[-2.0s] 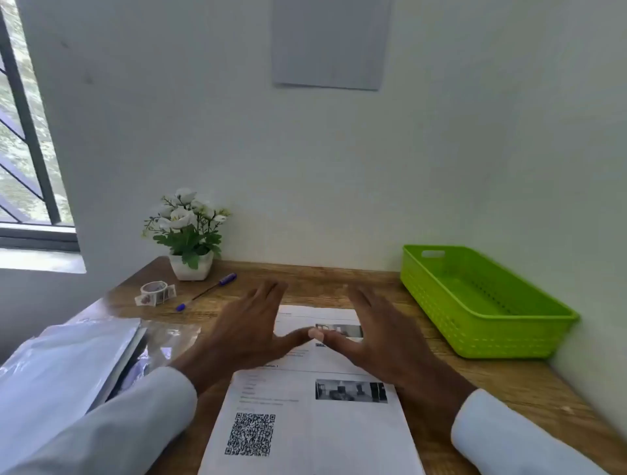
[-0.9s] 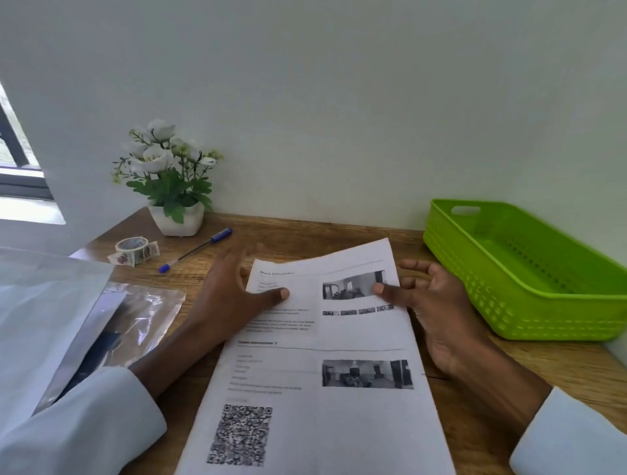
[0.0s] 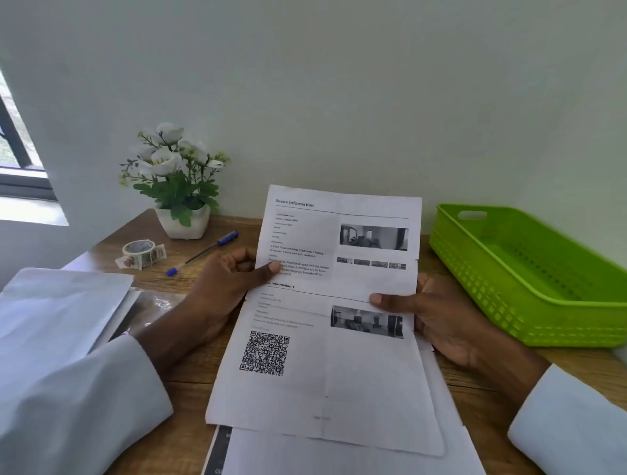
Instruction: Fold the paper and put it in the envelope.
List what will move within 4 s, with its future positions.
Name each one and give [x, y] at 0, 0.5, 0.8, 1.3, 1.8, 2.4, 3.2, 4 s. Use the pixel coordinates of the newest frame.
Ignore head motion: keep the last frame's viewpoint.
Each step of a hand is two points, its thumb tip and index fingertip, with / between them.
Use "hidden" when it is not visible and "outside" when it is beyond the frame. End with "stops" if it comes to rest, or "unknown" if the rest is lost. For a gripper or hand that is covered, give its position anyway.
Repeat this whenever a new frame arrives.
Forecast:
printed sheet with QR code: [331, 311] [335, 279] [328, 299] [335, 285] [341, 281] [341, 283] [339, 305] [295, 306]
left hand: [280, 270]/[279, 261] [276, 274]/[288, 254] [265, 253]/[279, 252] [265, 240]/[280, 230] [292, 265]/[293, 256] [303, 254]/[302, 250] [296, 287]/[293, 283] [175, 273]/[167, 268]
right hand: [372, 303]/[368, 279] [386, 285]/[373, 258] [398, 273]/[377, 260] [385, 287]/[380, 258] [392, 265]/[393, 255] [353, 272]/[359, 270] [379, 308]/[391, 279] [168, 277]/[183, 267]

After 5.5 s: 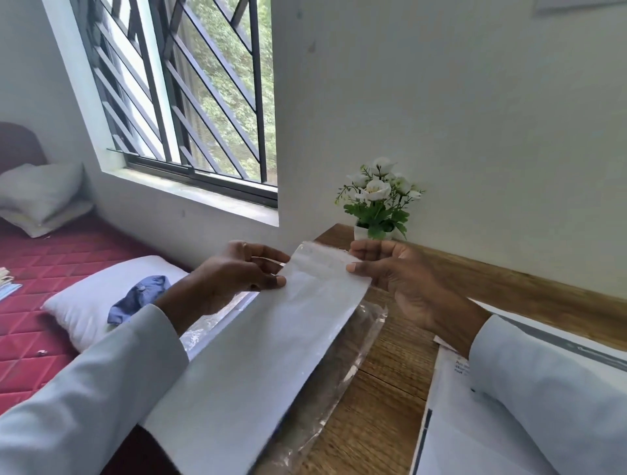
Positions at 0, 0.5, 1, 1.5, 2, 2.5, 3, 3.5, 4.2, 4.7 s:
printed sheet with QR code: [534, 338] [534, 338] [534, 338] [534, 338] [534, 338] [575, 364] [576, 365] outside outside outside
long white envelope: [260, 357] [356, 296] [524, 328] [522, 293] [519, 294] [488, 286] [476, 286] [455, 259] [454, 268] [477, 279]
left hand: [280, 293]/[286, 268] [391, 242]/[402, 231] [571, 398]/[553, 269] [544, 347]/[543, 245] [530, 358]/[522, 248] [494, 341]/[489, 250] [480, 341]/[482, 253] [463, 309]/[449, 227] [459, 311]/[454, 229] [485, 327]/[487, 240]
right hand: [350, 273]/[351, 252] [455, 256]/[458, 248] [620, 299]/[613, 295] outside/[609, 275] outside/[590, 279] [590, 340]/[582, 328] [591, 361]/[600, 353] outside outside outside

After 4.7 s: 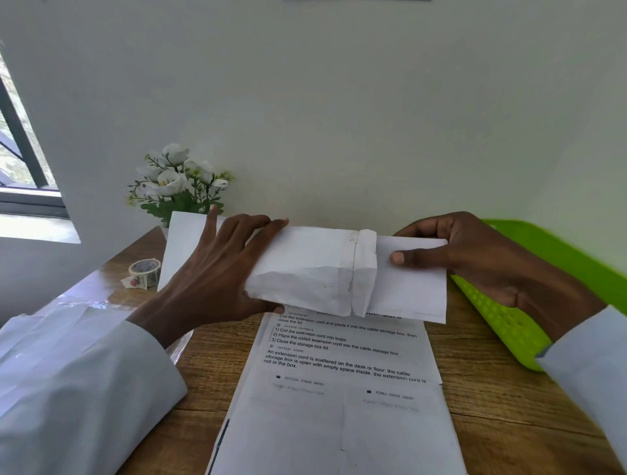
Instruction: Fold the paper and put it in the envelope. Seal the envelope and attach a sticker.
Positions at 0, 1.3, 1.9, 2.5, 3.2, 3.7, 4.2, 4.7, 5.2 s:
long white envelope: [269, 264] [304, 279] [322, 224] [327, 319] [367, 324] [380, 342] [378, 347] [431, 343] [352, 340]
left hand: [287, 308]/[280, 222] [326, 325]/[320, 231] [367, 273]/[321, 175] [341, 227]/[306, 162] [337, 261]/[339, 207] [343, 233]/[339, 223] [344, 225]/[337, 224] [339, 180]/[360, 211] [316, 225]/[319, 226]
right hand: [396, 263]/[389, 252] [370, 304]/[352, 273] [374, 230]/[353, 221] [359, 253]/[345, 244] [377, 247]/[378, 198] [382, 239]/[385, 224] [358, 227]/[361, 212] [370, 202]/[361, 216] [370, 223]/[369, 216]

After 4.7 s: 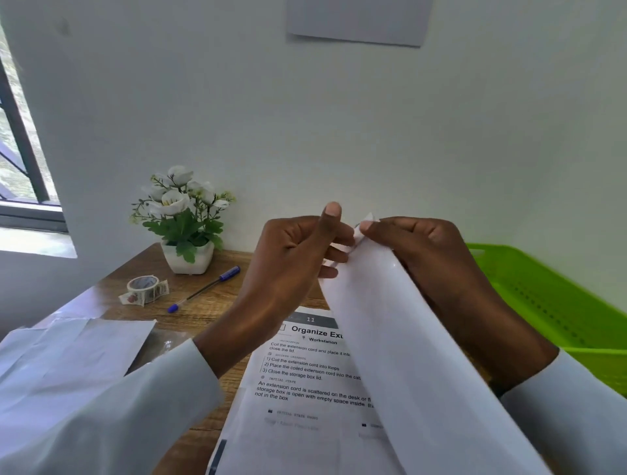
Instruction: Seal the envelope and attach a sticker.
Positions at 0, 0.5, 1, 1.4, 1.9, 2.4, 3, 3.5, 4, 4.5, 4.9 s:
long white envelope: [421, 362] [347, 359] [351, 375] [346, 379] [359, 350] [278, 272] [303, 358] [314, 365] [304, 362] stops
left hand: [336, 206]/[355, 235] [313, 247]/[316, 248] [322, 265]/[320, 270] [312, 274]/[315, 273] [294, 236]/[295, 234] [250, 236]/[257, 242] [217, 336]/[230, 312] [273, 366]/[260, 308] [157, 265]/[171, 259] [143, 291]/[156, 279] [144, 298]/[151, 280]
right hand: [364, 227]/[356, 240] [364, 246]/[363, 239] [319, 268]/[325, 272] [349, 278]/[350, 278] [358, 280]/[346, 279] [313, 306]/[300, 284] [356, 397]/[344, 350] [368, 396]/[347, 343] [246, 272]/[249, 268] [173, 286]/[179, 279] [163, 286]/[171, 281]

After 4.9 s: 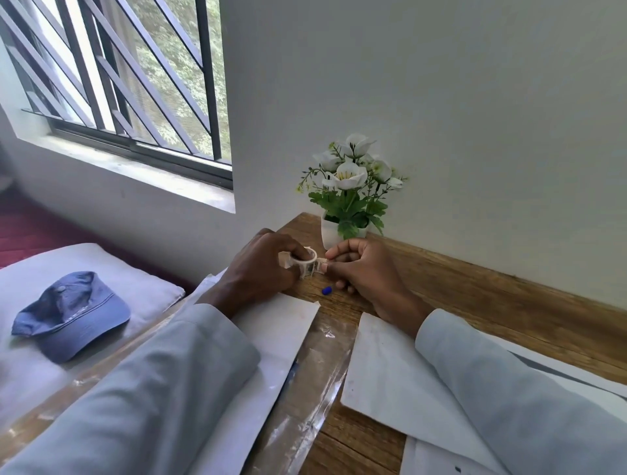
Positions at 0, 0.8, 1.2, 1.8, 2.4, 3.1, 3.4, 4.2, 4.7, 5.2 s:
long white envelope: [421, 392] [421, 392] [421, 392] [421, 392] [481, 405] [469, 399] [469, 403] [473, 409] [481, 414] [498, 404]
small stamp sticker: [320, 265] [352, 262] [474, 280] outside outside outside outside [619, 407] [624, 408] outside
left hand: [301, 271]/[309, 254] [312, 262]/[310, 247] [468, 307]/[454, 287] outside/[623, 373] outside/[620, 358] [616, 415]/[610, 406] [602, 394]/[606, 401] outside/[609, 403] outside/[611, 403] outside
right hand: [323, 264]/[329, 259] [364, 263]/[363, 252] [514, 289]/[508, 274] outside outside outside outside outside outside outside

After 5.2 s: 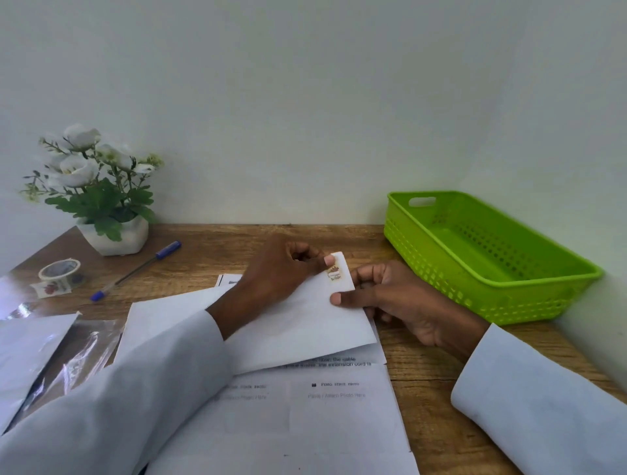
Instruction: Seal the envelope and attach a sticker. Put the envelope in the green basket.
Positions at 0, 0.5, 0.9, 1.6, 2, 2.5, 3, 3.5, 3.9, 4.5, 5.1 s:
long white envelope: [260, 323] [288, 171] [489, 93] [463, 225] [458, 238] [458, 231] stops
small stamp sticker: [334, 271] [300, 27] outside [414, 174] [412, 195] stops
sheet titled Organize Extension Cord: [291, 394] [291, 394] [291, 394] [291, 394] [291, 394] [291, 394] [291, 394] [281, 387] [294, 364] [282, 356] [281, 338]
left hand: [334, 258]/[325, 271] [295, 29]/[298, 46] [427, 76]/[423, 84] [432, 212]/[392, 191] [424, 226]/[415, 210] [431, 203]/[419, 211] [262, 298]/[250, 294] [214, 321]/[210, 292] [218, 314]/[205, 275] [216, 298]/[212, 290] [228, 307]/[231, 281]
right hand: [331, 302]/[332, 294] [348, 174]/[340, 177] [537, 53]/[540, 46] [489, 216]/[498, 215] [486, 226]/[486, 218] [467, 189]/[473, 190] [337, 295]/[372, 300] [325, 301]/[338, 285] [327, 309]/[339, 276] [323, 299]/[338, 267] [330, 293]/[324, 276]

